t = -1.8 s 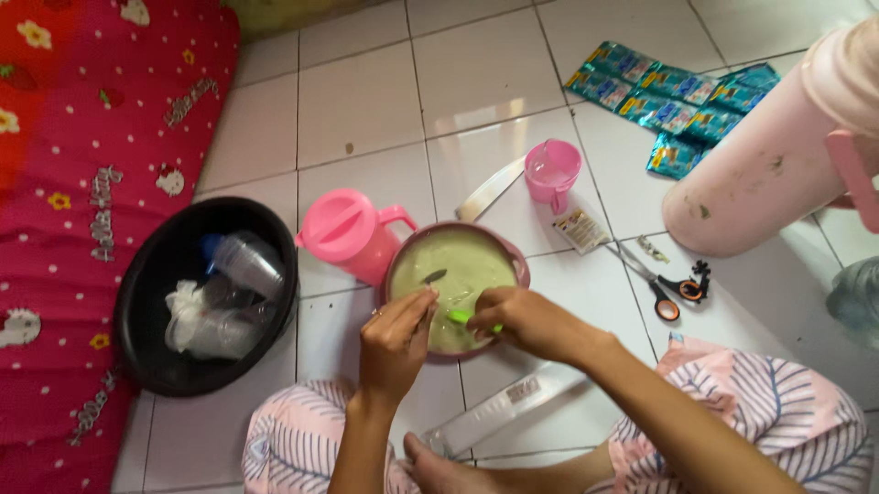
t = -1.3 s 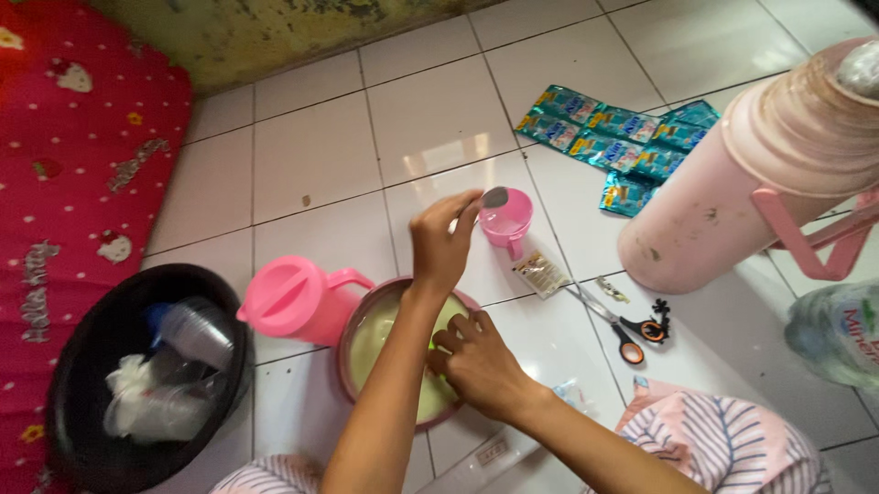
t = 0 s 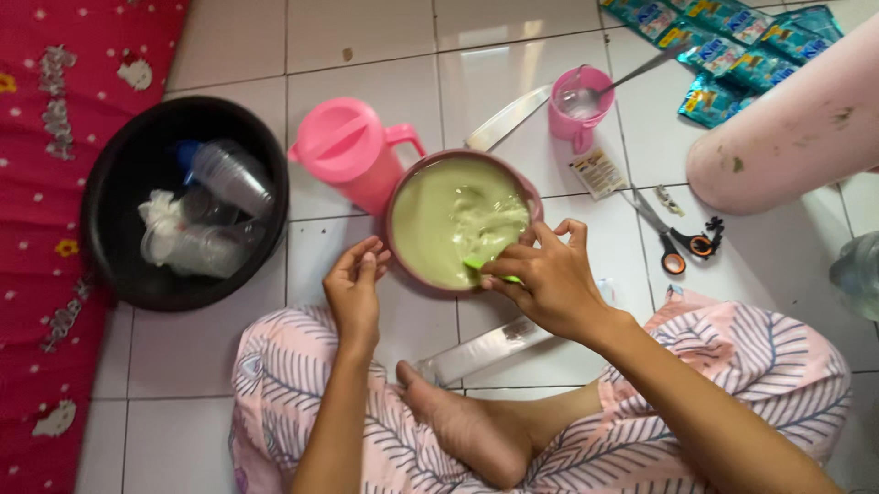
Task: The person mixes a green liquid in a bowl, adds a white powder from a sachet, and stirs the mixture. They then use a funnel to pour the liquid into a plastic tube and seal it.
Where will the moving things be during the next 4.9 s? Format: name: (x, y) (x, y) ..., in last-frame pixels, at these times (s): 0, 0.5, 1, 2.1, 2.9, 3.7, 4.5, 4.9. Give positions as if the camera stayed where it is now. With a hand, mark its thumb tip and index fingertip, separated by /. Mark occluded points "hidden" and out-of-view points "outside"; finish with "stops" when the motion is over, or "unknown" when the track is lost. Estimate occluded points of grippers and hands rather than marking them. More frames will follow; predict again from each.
green plastic spoon: (494, 272) (483, 228) (467, 249) (462, 237) (462, 242) (467, 219) (463, 235) (486, 262)
left hand: (370, 252)/(376, 240) (379, 269)/(376, 249) (379, 271)/(382, 250) (363, 265)/(366, 255) (357, 259)/(375, 241) stops
right hand: (487, 286)/(487, 273) (475, 237)/(475, 226) (467, 267)/(466, 256) (468, 254)/(452, 241) (447, 257)/(448, 248) (457, 224)/(463, 218) (455, 248)/(453, 238) (482, 275)/(479, 266)

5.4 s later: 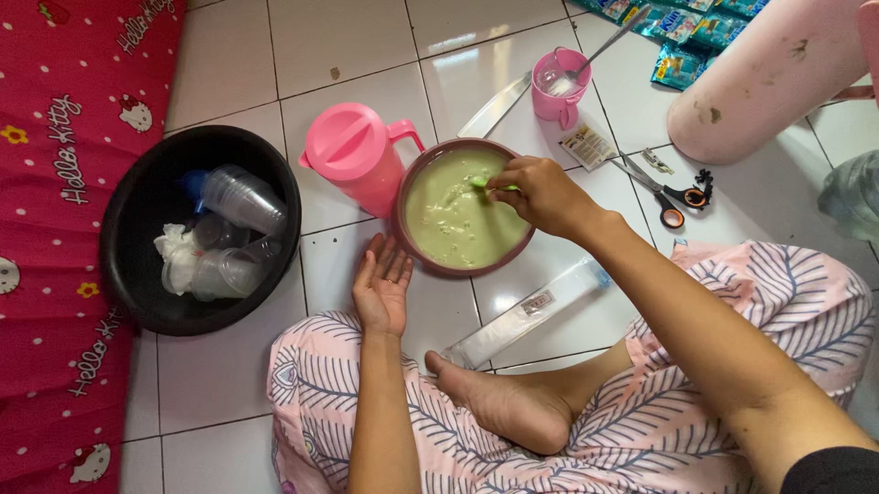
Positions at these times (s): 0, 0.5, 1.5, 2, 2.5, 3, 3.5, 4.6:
metal spoon: (597, 54) (597, 54) (597, 54) (597, 54) (597, 54) (597, 54) (579, 52) (531, 178)
green plastic spoon: (492, 185) (511, 220) (473, 201) (504, 240) (497, 196) (526, 172) stops
left hand: (366, 254)/(379, 235) (366, 252)/(379, 234) (383, 260)/(376, 254) (369, 262)/(374, 251) (367, 266)/(372, 255) (355, 262)/(361, 235) (372, 244)/(369, 222) (369, 246)/(364, 227)
right hand: (492, 198)/(488, 189) (501, 229)/(499, 224) (466, 209)/(465, 203) (507, 253)/(499, 244) (497, 209)/(490, 204) (557, 175)/(546, 141) (593, 22)/(595, 17) (549, 165)/(536, 170)

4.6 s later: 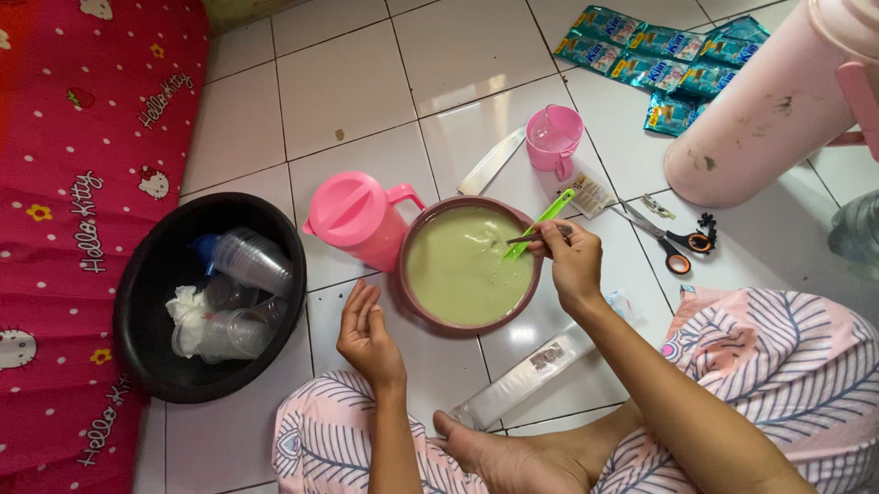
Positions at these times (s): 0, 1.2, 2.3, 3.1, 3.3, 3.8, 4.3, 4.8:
metal spoon: (529, 237) (527, 222) hidden (610, 67) (598, 108) (596, 132) stops
left hand: (373, 307)/(368, 288) (372, 301)/(366, 282) (377, 305)/(367, 288) (381, 294)/(365, 283) (384, 291)/(372, 285) (370, 297)/(367, 269) (308, 336)/(312, 300) (195, 313)/(183, 311)
right hand: (547, 222)/(535, 227) (562, 202)/(548, 206) outside outside/(616, 7) (611, 57)/(604, 73) (548, 190)/(545, 174) (356, 425)/(314, 375) (296, 346)/(258, 326)

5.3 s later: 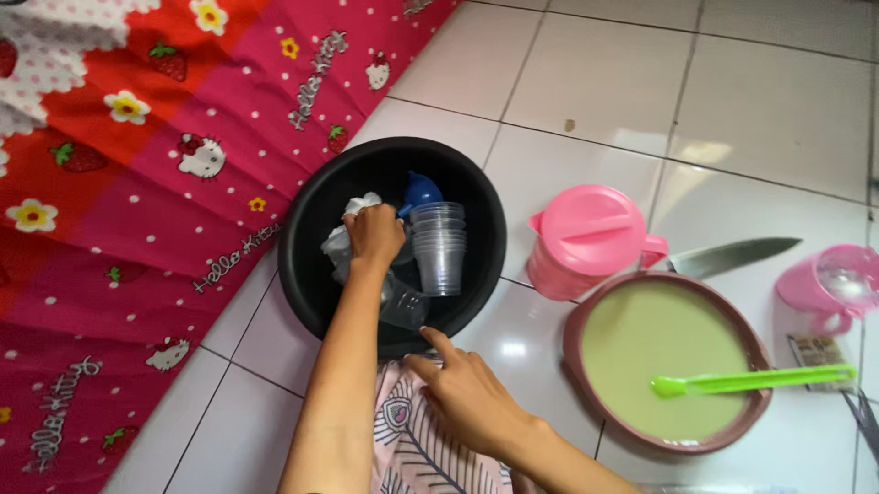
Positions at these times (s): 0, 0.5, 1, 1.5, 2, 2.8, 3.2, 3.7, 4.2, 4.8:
blue plastic funnel: (419, 193) (402, 191) (538, 419) (555, 407) stops
long clear packet of plastic tubes: outside outside outside outside outside outside (648, 489) outside outside outside
left hand: (400, 221)/(393, 222) (377, 235)/(376, 234) (539, 433)/(519, 433) outside outside outside outside outside/(752, 491) outside outside
right hand: (433, 399)/(410, 360) outside/(812, 490) outside outside outside outside outside outside outside outside

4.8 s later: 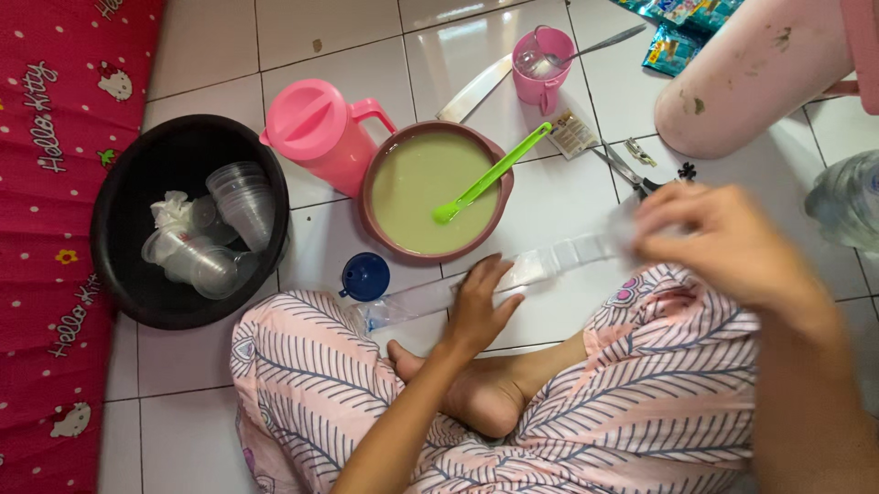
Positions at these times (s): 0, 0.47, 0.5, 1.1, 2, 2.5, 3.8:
blue plastic funnel: (364, 276) (364, 276) (364, 276) (364, 276) (356, 298) (297, 271) (266, 217)
long clear packet of plastic tubes: (446, 291) (444, 309) stops
whitish bundle of plastic tubes: (584, 250) (580, 268) stops
single clear plastic tube: (625, 226) (510, 283) (502, 285) (439, 332) (260, 313) (254, 317) (306, 308)
left hand: (520, 296)/(510, 262) (471, 286)/(498, 316) (471, 286)/(502, 316) (425, 270)/(439, 270) (226, 298)/(229, 291) (233, 313)/(235, 304) (294, 290)/(299, 273)
right hand: (646, 257)/(640, 251) (505, 332)/(506, 320) (499, 340)/(495, 327) (465, 422)/(465, 412) (362, 297)/(354, 290) (311, 300)/(294, 238) (291, 232)/(283, 212)

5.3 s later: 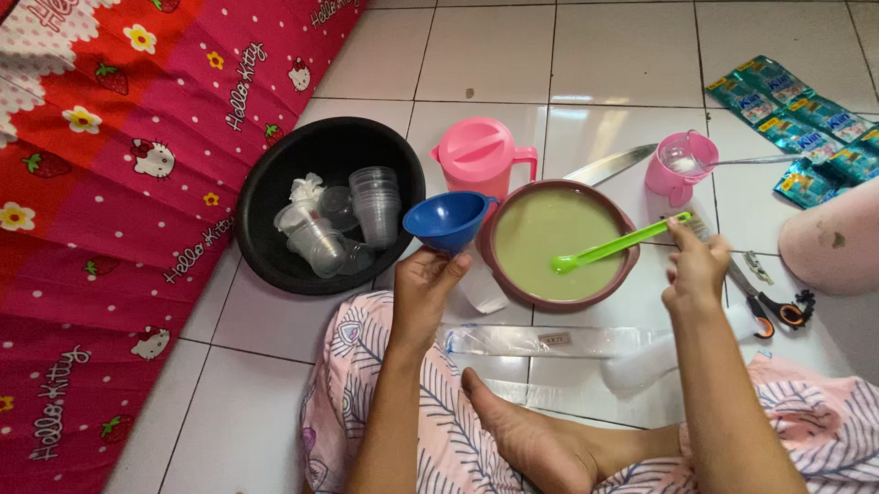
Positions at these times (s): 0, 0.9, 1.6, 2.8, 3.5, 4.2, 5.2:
green plastic spoon: (621, 243) (611, 265) (587, 216) (597, 234) (604, 222) (603, 275) (622, 248)
blue plastic funnel: (446, 221) (426, 224) (468, 201) (431, 174) (431, 205) stops
single clear plastic tube: (477, 281) (460, 286) (489, 272) (462, 236) (459, 260) stops
left hand: (468, 257)/(469, 246) (445, 257)/(446, 245) (475, 234)/(483, 231) (446, 207)/(451, 199) (446, 236)/(447, 225) stops
right hand: (670, 221)/(701, 227) (603, 271)/(598, 258) (576, 221)/(576, 219) (588, 237)/(592, 232) (592, 227)/(593, 220) (607, 291)/(599, 278) (612, 257)/(613, 252)

